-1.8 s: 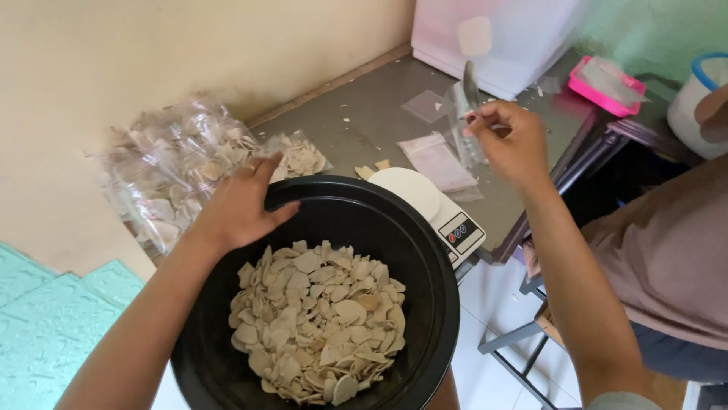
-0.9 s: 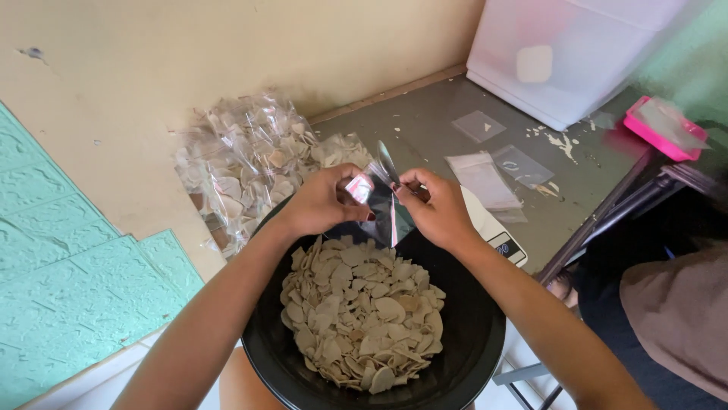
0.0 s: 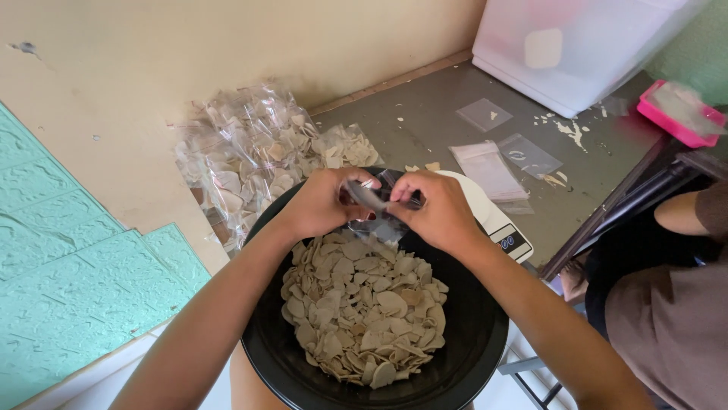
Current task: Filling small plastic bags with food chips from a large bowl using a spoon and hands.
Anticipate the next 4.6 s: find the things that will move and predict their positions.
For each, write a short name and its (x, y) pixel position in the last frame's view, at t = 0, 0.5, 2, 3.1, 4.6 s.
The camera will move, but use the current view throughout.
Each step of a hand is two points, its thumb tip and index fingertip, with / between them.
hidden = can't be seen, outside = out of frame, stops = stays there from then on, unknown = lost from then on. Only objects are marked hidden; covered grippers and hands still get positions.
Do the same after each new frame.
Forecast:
metal spoon: (378, 202) (377, 206) (397, 162) (380, 225) (375, 256)
small clear plastic bag: (379, 214) (374, 212) (367, 174) (347, 205) (366, 199)
left hand: (373, 215)/(377, 188) (381, 238)/(389, 183) (353, 211)/(344, 143) (342, 194)/(349, 181) (358, 184)/(354, 183)
right hand: (387, 205)/(394, 198) (379, 218)/(377, 198) (393, 184)/(403, 162) (401, 219)/(402, 236) (387, 256)/(386, 260)

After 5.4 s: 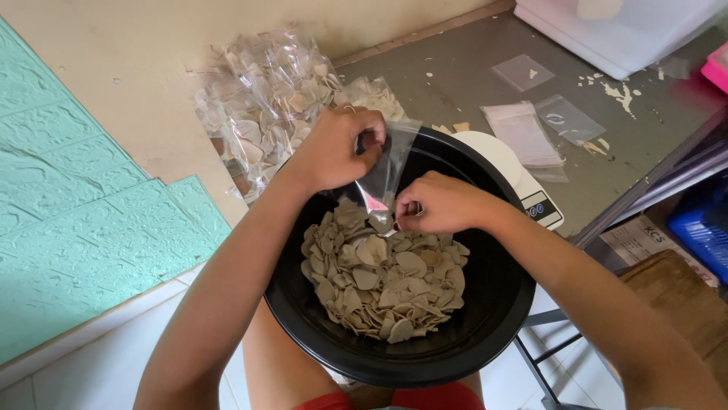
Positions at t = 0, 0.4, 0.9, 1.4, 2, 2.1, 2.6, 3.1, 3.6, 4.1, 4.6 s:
metal spoon: (392, 230) (414, 205) (426, 157) (441, 132) (395, 203) (386, 219) (394, 237) (407, 266) (429, 185) (419, 159) (408, 208)
small clear plastic bag: (381, 171) (374, 180) (379, 198) (376, 180) (379, 163) (379, 163) (380, 164) (381, 170) (379, 177) (386, 185) (380, 177)
left hand: (377, 151)/(377, 147) (374, 161)/(371, 160) (385, 181)/(382, 180) (379, 172)/(378, 171) (383, 156)/(379, 157) (383, 158)/(377, 159) (385, 161)/(378, 161) (384, 164)/(378, 164) (382, 172)/(377, 173) (387, 178)/(386, 176) (382, 164)/(380, 163)
right hand: (395, 227)/(403, 227) (414, 182)/(440, 197) (439, 154)/(453, 160) (462, 139)/(475, 144) (434, 205)/(420, 204) (423, 208)/(412, 212) (415, 224)/(409, 233) (420, 245)/(416, 257) (435, 153)/(467, 179) (439, 153)/(455, 155) (433, 194)/(444, 195)

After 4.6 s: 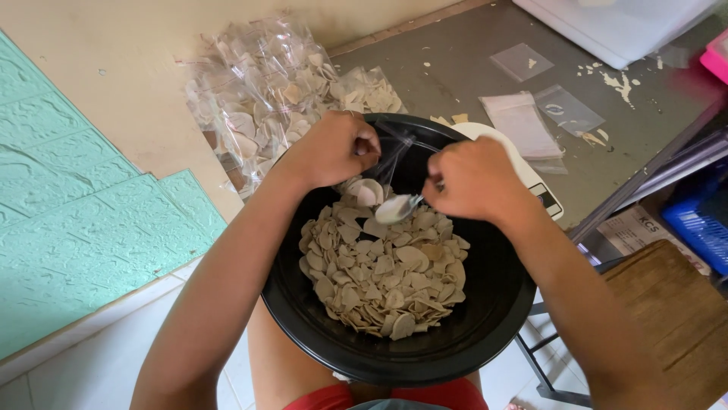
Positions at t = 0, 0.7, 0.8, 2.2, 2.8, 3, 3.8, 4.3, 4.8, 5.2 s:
metal spoon: (407, 204) (393, 205) (390, 218) (432, 164) (425, 130) (426, 149) (398, 226) (401, 251) (407, 227) (441, 163)
small clear plastic bag: (378, 173) (378, 161) (378, 159) (376, 180) (378, 185) (373, 183) (382, 169) (382, 172) (377, 181) (369, 193)
left hand: (380, 159)/(378, 159) (385, 141)/(383, 139) (385, 142)/(383, 138) (383, 166)/(383, 164) (386, 174)/(388, 169) (379, 161)/(379, 157) (384, 157)/(384, 152) (385, 160)/(384, 156) (381, 173)/(381, 170) (376, 185)/(380, 181)
right hand: (433, 189)/(444, 191) (417, 208)/(400, 206) (417, 212)/(407, 216) (453, 140)/(473, 164) (452, 130)/(465, 134) (449, 142)/(474, 147) (430, 202)/(425, 210) (417, 232)/(416, 240) (407, 195)/(435, 203) (468, 128)/(488, 163)

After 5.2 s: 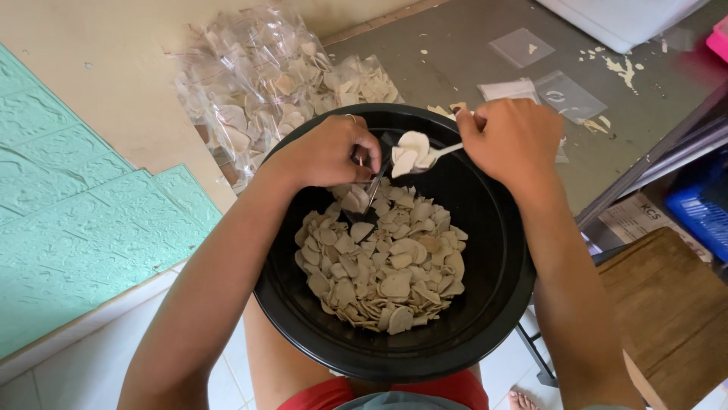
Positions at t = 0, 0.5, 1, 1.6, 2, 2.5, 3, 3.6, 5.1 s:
metal spoon: (438, 153) (417, 150) (425, 109) (427, 206) (407, 241) (415, 244) (410, 244) (424, 153) (394, 213)
small clear plastic bag: (364, 184) (380, 177) (381, 179) (374, 172) (375, 172) (373, 172) (373, 175) (358, 188) (381, 169)
right hand: (465, 116)/(486, 152) (430, 143)/(447, 154) (450, 106)/(473, 117) (443, 187)/(452, 178) (419, 220)/(430, 210) (421, 239)/(430, 228) (407, 223)/(432, 216) (445, 131)/(465, 154) (410, 192)/(433, 186)

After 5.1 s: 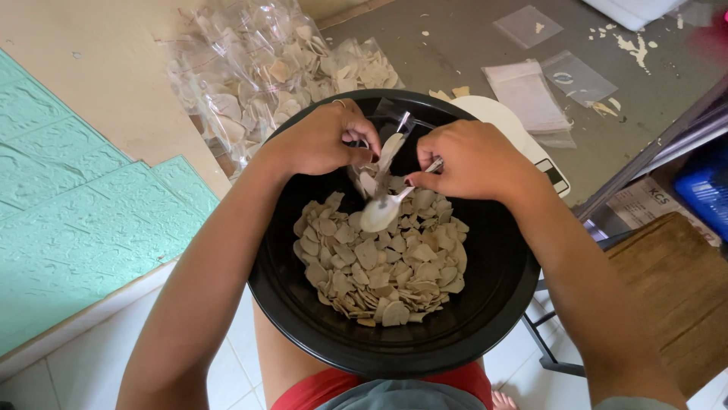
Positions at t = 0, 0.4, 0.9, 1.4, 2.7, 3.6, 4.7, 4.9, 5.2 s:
metal spoon: (394, 203) (387, 229) (397, 238) (429, 140) (410, 142) (449, 120) (609, 58) (553, 79) (527, 84)
small clear plastic bag: (380, 157) (379, 159) (379, 158) (374, 168) (395, 117) (386, 114) (532, 75) (513, 112) (500, 125)
left hand: (373, 162)/(377, 154) (373, 161)/(380, 155) (374, 162)/(379, 156) (372, 169)/(377, 157) (390, 162)/(391, 101) (404, 141)/(399, 114) (361, 165)/(374, 122) (353, 195)/(364, 160) (352, 193)/(363, 162)
right hand: (410, 181)/(434, 175) (403, 210)/(416, 202) (401, 226)/(420, 215) (456, 102)/(485, 130) (413, 123)/(431, 85) (417, 116)/(425, 109) (562, 71)/(557, 80) (534, 101)/(531, 117) (518, 101)/(514, 123)

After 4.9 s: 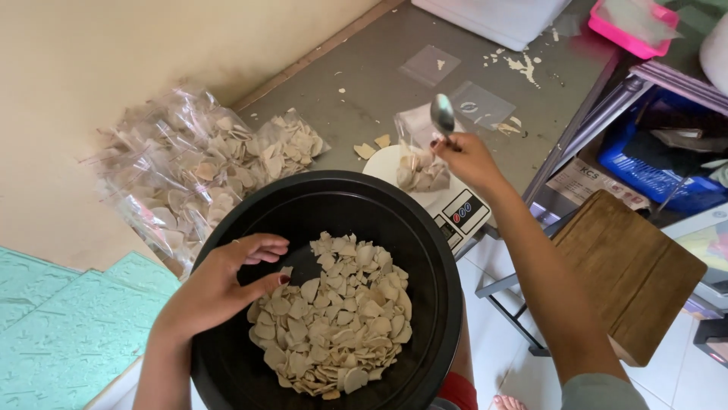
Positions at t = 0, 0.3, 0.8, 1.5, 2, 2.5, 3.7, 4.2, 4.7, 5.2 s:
metal spoon: (445, 125) (427, 130) (445, 117) (439, 119) (432, 124) (434, 116) (317, 139) (353, 215) (352, 224) (351, 232)
small clear plastic bag: (421, 157) (416, 168) (416, 171) (416, 171) (416, 171) (411, 166) (252, 189) (220, 121) (238, 140) (234, 138)
left hand: (283, 282)/(289, 244) (283, 280)/(289, 245) (283, 278)/(287, 244) (283, 279)/(288, 244) (281, 278)/(286, 245) (282, 279)/(288, 244) (252, 227)/(237, 196) (239, 142)/(215, 127) (264, 163)/(240, 155) (258, 161)/(215, 120)
right hand: (435, 146)/(436, 160) (424, 146)/(426, 164) (442, 135)/(431, 141) (442, 139)/(432, 149) (433, 140)/(428, 155) (428, 146)/(423, 151) (329, 183)/(320, 174) (370, 226)/(374, 203) (372, 231)/(373, 204) (374, 238)/(372, 215)

